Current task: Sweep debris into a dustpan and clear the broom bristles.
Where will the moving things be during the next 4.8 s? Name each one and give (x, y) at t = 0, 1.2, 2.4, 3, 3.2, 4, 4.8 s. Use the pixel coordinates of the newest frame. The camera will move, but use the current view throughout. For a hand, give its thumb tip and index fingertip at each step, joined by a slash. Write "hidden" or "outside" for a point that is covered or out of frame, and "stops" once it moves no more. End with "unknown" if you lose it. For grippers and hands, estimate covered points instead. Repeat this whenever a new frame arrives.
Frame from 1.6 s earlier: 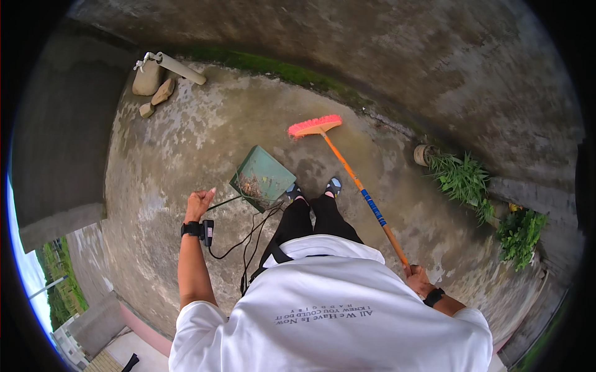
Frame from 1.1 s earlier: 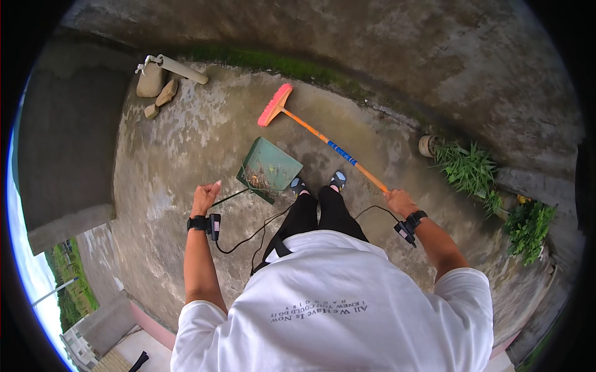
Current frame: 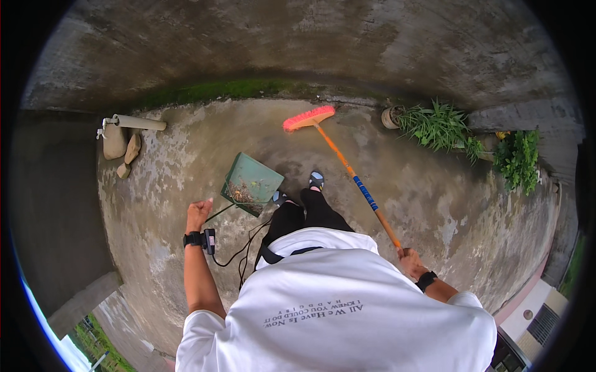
orange broom with pink bristles: (346, 166) (342, 184) (333, 163) (294, 187) (319, 164) (301, 171) (300, 166)
green long-handled dustpan: (251, 183) (269, 160) (267, 157) (269, 155) (269, 157) (265, 159) (256, 159)
pile of twigs and leaf debris: (241, 193) (254, 162) hidden hidden hidden hidden hidden
left hand: (211, 198)/(209, 209) (249, 147)/(249, 150) (264, 146)/(262, 146) (266, 145)/(265, 145) (265, 146)/(263, 147) (259, 147)/(259, 147) (251, 147)/(250, 148)
right hand: (399, 244)/(401, 254) (342, 275)/(336, 285) (348, 257)/(345, 271) (335, 303)/(331, 318) (342, 258)/(342, 272) (331, 270)/(333, 282) (328, 255)/(331, 267)

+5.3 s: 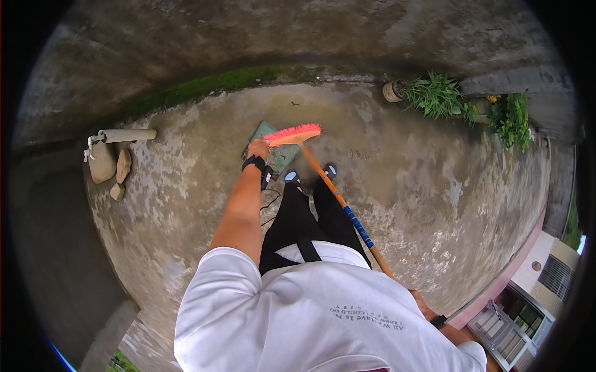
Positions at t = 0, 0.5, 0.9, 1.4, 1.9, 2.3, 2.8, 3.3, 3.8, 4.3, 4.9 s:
orange broom with pink bristles: (336, 193) (351, 159) (339, 210) (356, 162) (332, 239) (341, 231) (327, 199) (305, 283) (322, 262) (318, 203) (311, 281)
green long-handled dustpan: (274, 152) (274, 152) (273, 154) (275, 160) (271, 177) (260, 200) (255, 224) stops
pile of twigs and leaf debris: hidden (270, 159) (271, 158) (269, 165) (267, 184) (256, 208) (252, 233) stops
left hand: (267, 140)/(265, 141) (266, 141)/(264, 141) (264, 147)/(262, 147) (263, 147)/(261, 147) (255, 161)/(252, 159) (234, 187)/(235, 187) (239, 216)/(236, 215) (241, 219)/(237, 217) stops
right hand: (399, 289)/(399, 297) (383, 248)/(388, 257) (389, 304)/(392, 307) (381, 250)/(385, 256) (379, 323)/(379, 323) (384, 310)/(388, 313) (360, 268)/(364, 271) (366, 350)/(367, 352) (366, 340)/(369, 344) (342, 265)/(344, 270) (359, 352)/(360, 354)

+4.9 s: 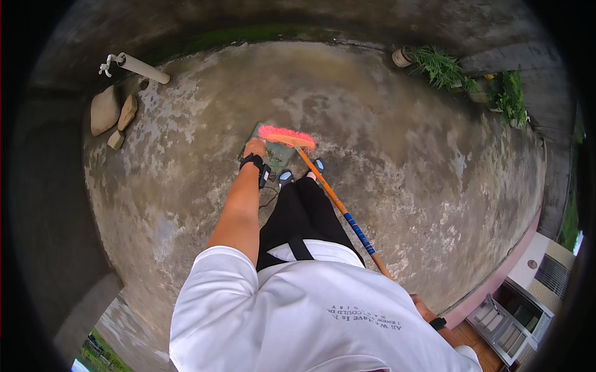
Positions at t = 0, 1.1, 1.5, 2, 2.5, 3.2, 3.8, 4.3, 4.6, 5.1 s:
orange broom with pink bristles: (339, 205) (363, 167) (310, 76) (364, 108) (403, 131) (406, 167) (392, 179) (428, 190) (402, 189) (433, 179)
green long-handled dustpan: (273, 153) (276, 149) (279, 147) (282, 147) (287, 150) (330, 141) (341, 146) (345, 146) stops
pile of twigs and leaf debris: (271, 160) (270, 159) (272, 155) (276, 156) (280, 157) (320, 146) (332, 149) (335, 149) stops
left hand: (265, 138)/(259, 140) (256, 142)/(254, 146) (255, 146)/(254, 149) (256, 146)/(255, 149) (264, 142)/(264, 146) (313, 131)/(310, 134) (336, 134)/(331, 131) (339, 133)/(333, 132) (342, 133)/(335, 141) (340, 136)/(333, 141)
right hand: (399, 299)/(399, 302) (387, 260)/(387, 264) (350, 143)/(352, 130) (397, 179)/(397, 168) (400, 205)/(404, 197) (395, 248)/(399, 240) (376, 261)/(379, 251) (397, 250)/(396, 253) (372, 275)/(375, 272) (401, 231)/(401, 232)

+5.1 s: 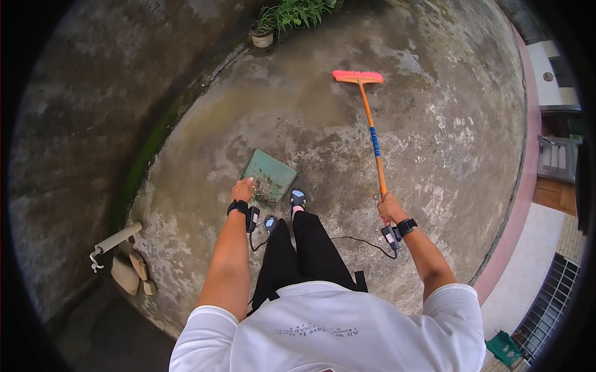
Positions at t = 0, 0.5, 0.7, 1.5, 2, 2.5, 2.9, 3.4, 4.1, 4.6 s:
orange broom with pink bristles: (371, 123) (331, 203) (334, 168) (323, 232) (304, 136) (332, 238) (272, 152) (286, 179) (279, 178) (374, 256)
green long-handled dustpan: (268, 176) (265, 178) (267, 177) (266, 182) (259, 191) (253, 188) (249, 205) (246, 244) (259, 275) (263, 287)
pile of twigs and leaf debris: (264, 186) (261, 188) (264, 187) (265, 191) (260, 199) (255, 208) (251, 215) (248, 254) (261, 284) (269, 293)
left hand: (252, 177)/(254, 184) (250, 173)/(250, 179) (252, 172)/(253, 177) (261, 170)/(262, 177) (248, 182)/(250, 187) (245, 182)/(248, 188) (237, 212)/(241, 215) (225, 256)/(232, 256) (236, 290)/(242, 290) (233, 312)/(239, 310)
right hand: (380, 203)/(382, 204) (375, 300)/(378, 298) (371, 265)/(373, 264) (384, 319)/(388, 318) (364, 212)/(366, 208) (411, 300)/(415, 295) (370, 204)/(371, 199) (367, 216)/(374, 214) (340, 218)/(349, 221) (431, 306)/(437, 306)

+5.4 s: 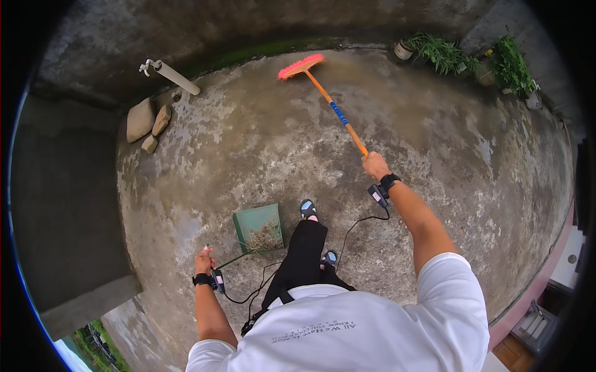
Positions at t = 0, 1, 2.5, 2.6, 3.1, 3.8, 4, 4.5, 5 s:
orange broom with pink bristles: (329, 99) (384, 292) (388, 118) (364, 114) (345, 247) (321, 131) (324, 162) (335, 263) (302, 214)
green long-handled dustpan: (258, 229) (259, 239) (278, 234) (275, 232) (274, 232) (272, 232) (271, 232) (272, 237) (270, 253)
pile of twigs and leaf debris: (262, 239) (264, 249) (276, 245) (276, 241) (274, 241) (274, 242) (274, 241) (276, 244) (272, 261)
left hand: (206, 244)/(212, 248) (200, 246)/(207, 249) (244, 249)/(247, 254) (247, 245)/(251, 250) (253, 239)/(259, 242) (259, 237)/(263, 239) (260, 236)/(263, 238) (257, 236)/(262, 239) (257, 245)/(258, 248)
right hand: (364, 155)/(370, 157) (404, 364)/(408, 367) (385, 179)/(384, 184) (373, 172)/(372, 177) (404, 319)/(408, 317) (360, 191)/(365, 193) (372, 232)/(374, 230) (405, 335)/(411, 332) (355, 281)/(357, 280)

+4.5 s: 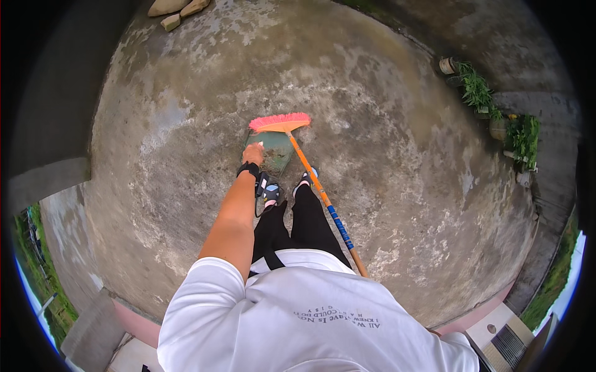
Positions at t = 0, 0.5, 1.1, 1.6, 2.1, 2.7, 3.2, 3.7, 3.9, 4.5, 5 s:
orange broom with pink bristles: (326, 199) (326, 134) (313, 192) (344, 230) (356, 254) (347, 269) (365, 266) (399, 229) (367, 261) (429, 218) (373, 259)
green long-handled dustpan: (273, 149) (265, 164) (261, 165) (247, 200) (242, 232) (260, 251) (278, 259) (301, 255) (302, 253) (308, 246) (304, 246)
pile of twigs and leaf debris: (274, 157) (263, 174) (257, 175) (246, 209) (242, 241) (259, 259) (271, 265) (293, 261) (295, 258) (301, 252) (297, 251)
left hand: (260, 140)/(261, 147) (256, 150)/(254, 154) (238, 155)/(240, 154) (207, 182)/(210, 184) (197, 214)/(199, 216) (230, 242)/(231, 243) (258, 252)/(258, 253) (279, 258)/(275, 256) (285, 254)/(281, 254) stops
right hand: (371, 296)/(376, 296) (347, 222)/(348, 222) (329, 294)/(330, 296) (351, 304)/(354, 302) (347, 323)/(349, 324) (331, 323)/(331, 321) (339, 318)/(338, 318) (368, 275)/(367, 276) (345, 321)/(345, 320) (395, 256)/(392, 257) (353, 322)/(356, 320)

